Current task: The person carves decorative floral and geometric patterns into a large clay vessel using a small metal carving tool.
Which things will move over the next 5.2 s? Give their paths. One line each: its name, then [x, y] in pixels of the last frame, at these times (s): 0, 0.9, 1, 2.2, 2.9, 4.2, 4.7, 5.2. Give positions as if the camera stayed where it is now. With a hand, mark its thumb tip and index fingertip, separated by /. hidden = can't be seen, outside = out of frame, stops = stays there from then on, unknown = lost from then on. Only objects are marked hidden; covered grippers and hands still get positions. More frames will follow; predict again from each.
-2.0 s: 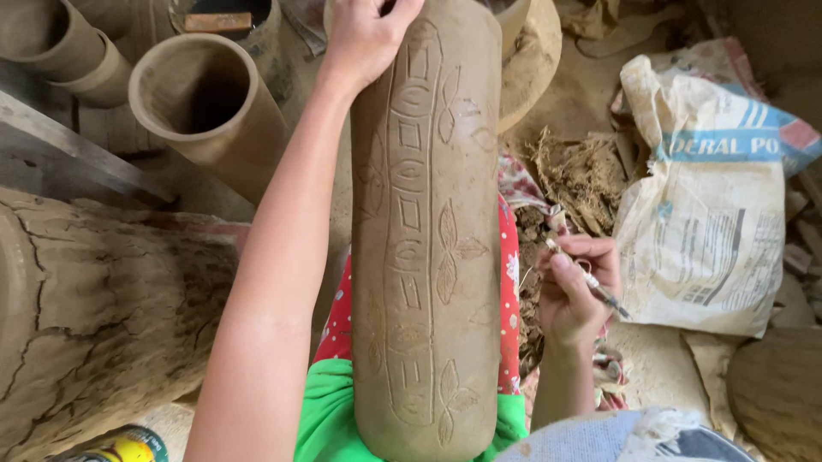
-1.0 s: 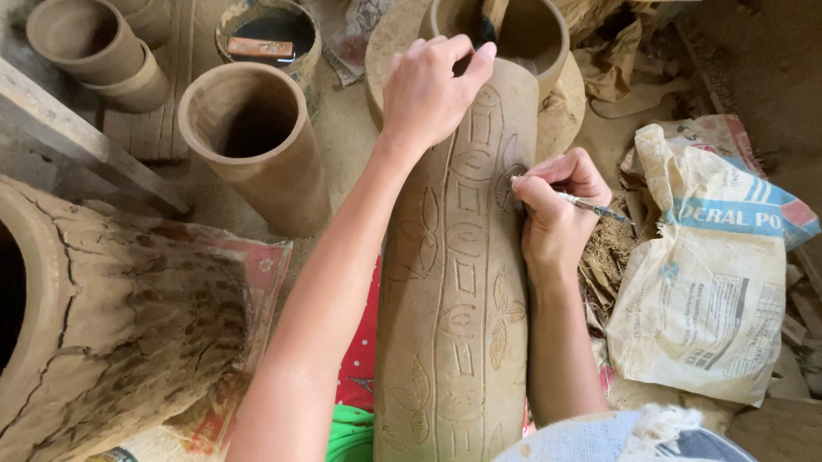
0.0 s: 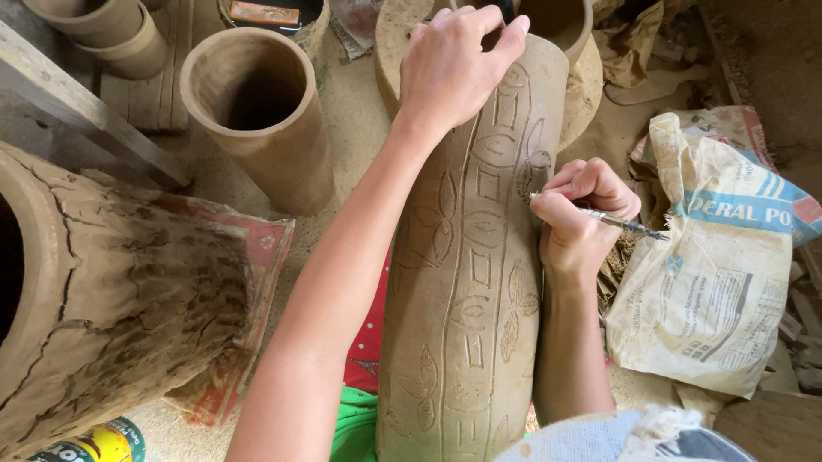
right hand: [548, 198]/[574, 207] [549, 186]/[574, 183] [551, 190]/[571, 183] [549, 189]/[567, 186] [549, 187]/[564, 182] [547, 178]/[564, 178] [548, 177]/[565, 176] [551, 186]/[568, 185]

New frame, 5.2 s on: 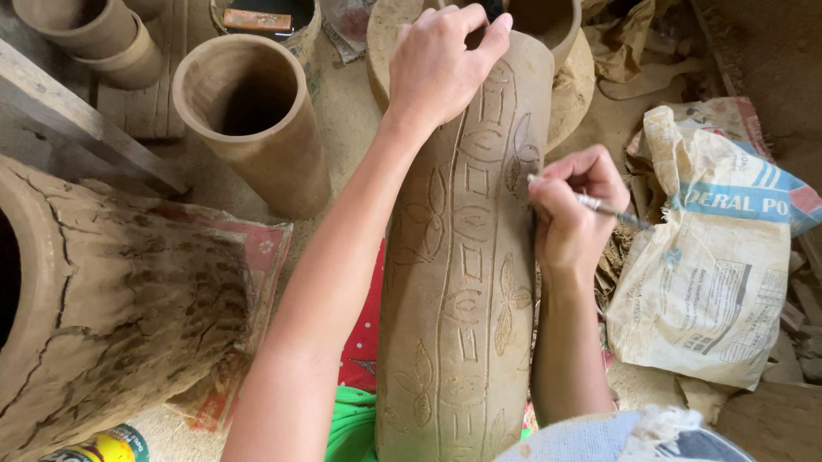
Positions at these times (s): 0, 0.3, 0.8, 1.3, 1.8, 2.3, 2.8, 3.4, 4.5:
small metal carving tool: [590, 203] [581, 215] [585, 208] [585, 209] [582, 211] [581, 209] [577, 207] [577, 203] [591, 157]
left hand: [510, 20]/[480, 42] [507, 16]/[485, 29] [507, 22]/[490, 26] [506, 19]/[486, 26] [506, 19]/[488, 24] [507, 22]/[488, 22] [507, 22]/[486, 23] [507, 21]/[485, 27] [506, 23]/[478, 48]
right hand: [540, 180]/[556, 178] [531, 189]/[552, 194] [537, 181]/[554, 190] [534, 183]/[551, 193] [534, 181]/[551, 191] [533, 175]/[551, 188] [529, 172]/[549, 185] [530, 168]/[549, 180] [553, 128]/[571, 132]

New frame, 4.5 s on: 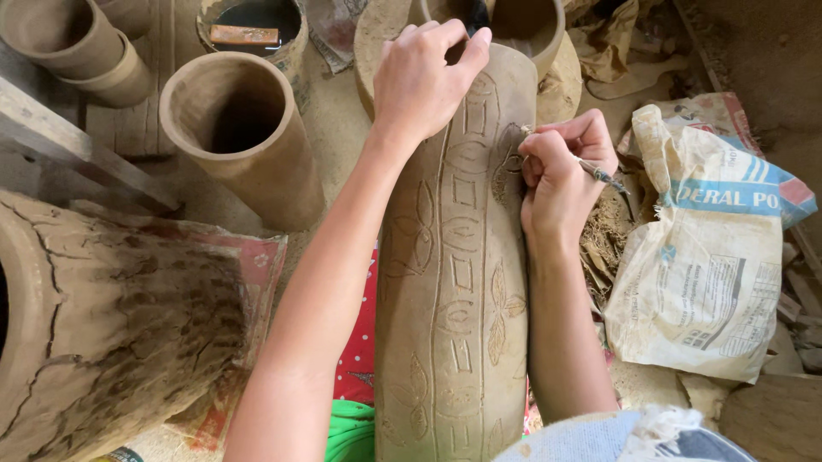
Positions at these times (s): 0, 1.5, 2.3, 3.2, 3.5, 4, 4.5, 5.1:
small metal carving tool: [577, 162] [575, 184] [576, 163] [572, 166] [573, 168] [573, 171] [573, 173] [578, 166]
right hand: [539, 135]/[556, 138] [537, 159]/[548, 168] [536, 140]/[549, 143] [534, 143]/[545, 145] [535, 144]/[548, 150] [536, 148]/[546, 152] [535, 153]/[546, 159] [541, 146]/[553, 151]

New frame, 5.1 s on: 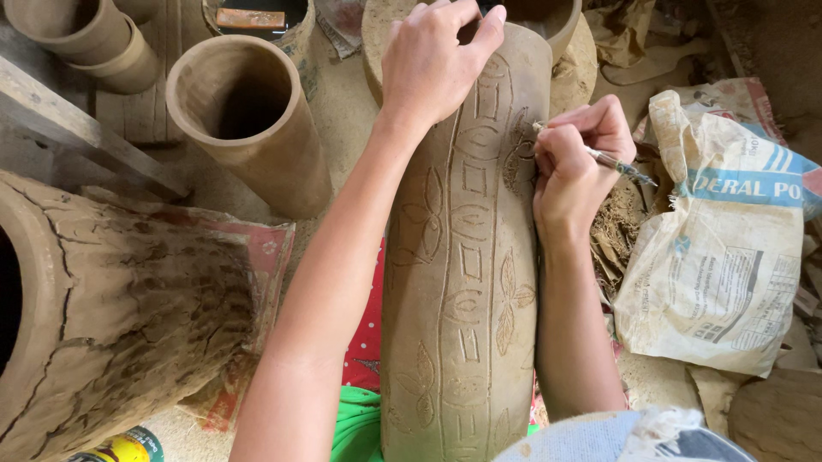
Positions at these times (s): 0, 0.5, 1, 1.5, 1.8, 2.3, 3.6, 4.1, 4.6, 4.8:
right hand: [556, 133]/[569, 138] [554, 123]/[565, 132] [554, 127]/[563, 138] [553, 132]/[565, 145] [553, 134]/[566, 146] [553, 144]/[564, 153] [546, 160]/[554, 148] [559, 157]/[567, 149] [566, 154]/[578, 148] [562, 158]/[571, 152]

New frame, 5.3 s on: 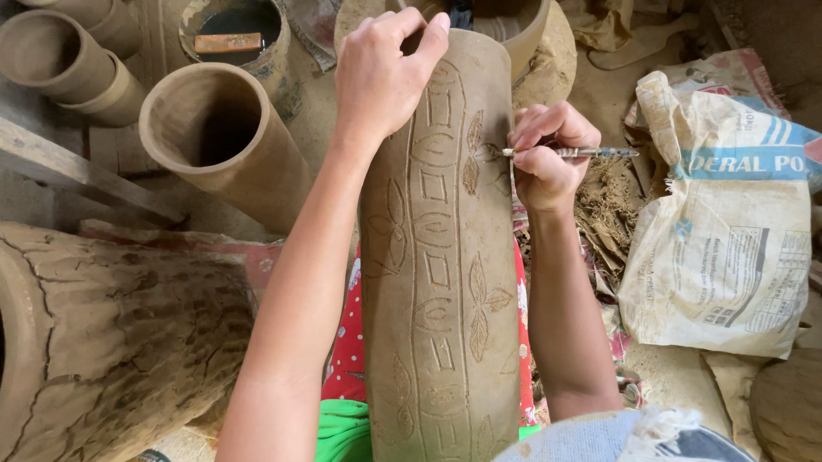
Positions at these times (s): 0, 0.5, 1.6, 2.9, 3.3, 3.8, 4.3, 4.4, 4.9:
small metal carving tool: [570, 153] [567, 155] [568, 155] [573, 141] [569, 141] [567, 137] [566, 136] [568, 132] [564, 127]

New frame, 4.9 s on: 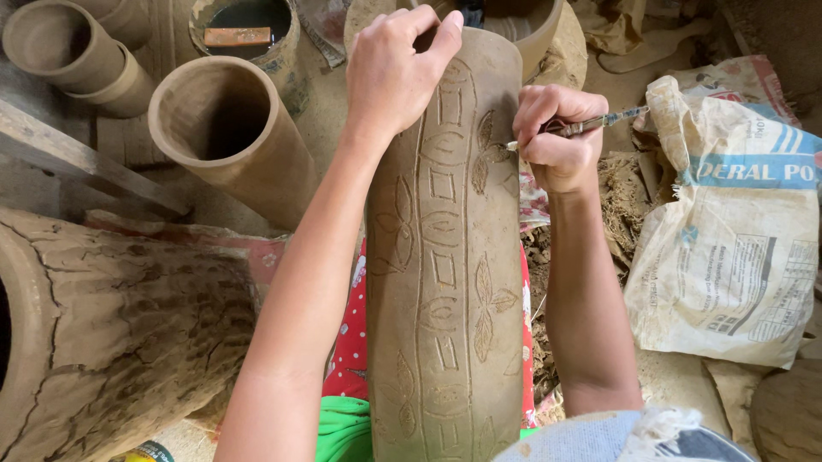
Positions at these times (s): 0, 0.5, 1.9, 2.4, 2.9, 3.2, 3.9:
tall carved clay vessel: [444, 250] [445, 249] [446, 252] [462, 272] [473, 296] [454, 278] [467, 283]
small metal carving tool: [578, 127] [577, 126] [586, 119] [692, 278] [715, 384] [687, 396] [623, 424]
left hand: [458, 20]/[435, 40] [458, 19]/[435, 39] [457, 18]/[436, 39] [522, 151]/[522, 83] [538, 302]/[540, 250] [438, 24]/outside [455, 4]/[423, 48]
right hand: [531, 150]/[531, 139] [531, 148]/[532, 137] [536, 133]/[540, 128] [676, 224]/[660, 214] [698, 342]/[688, 328] [587, 439]/[590, 409] [638, 427]/[632, 404]

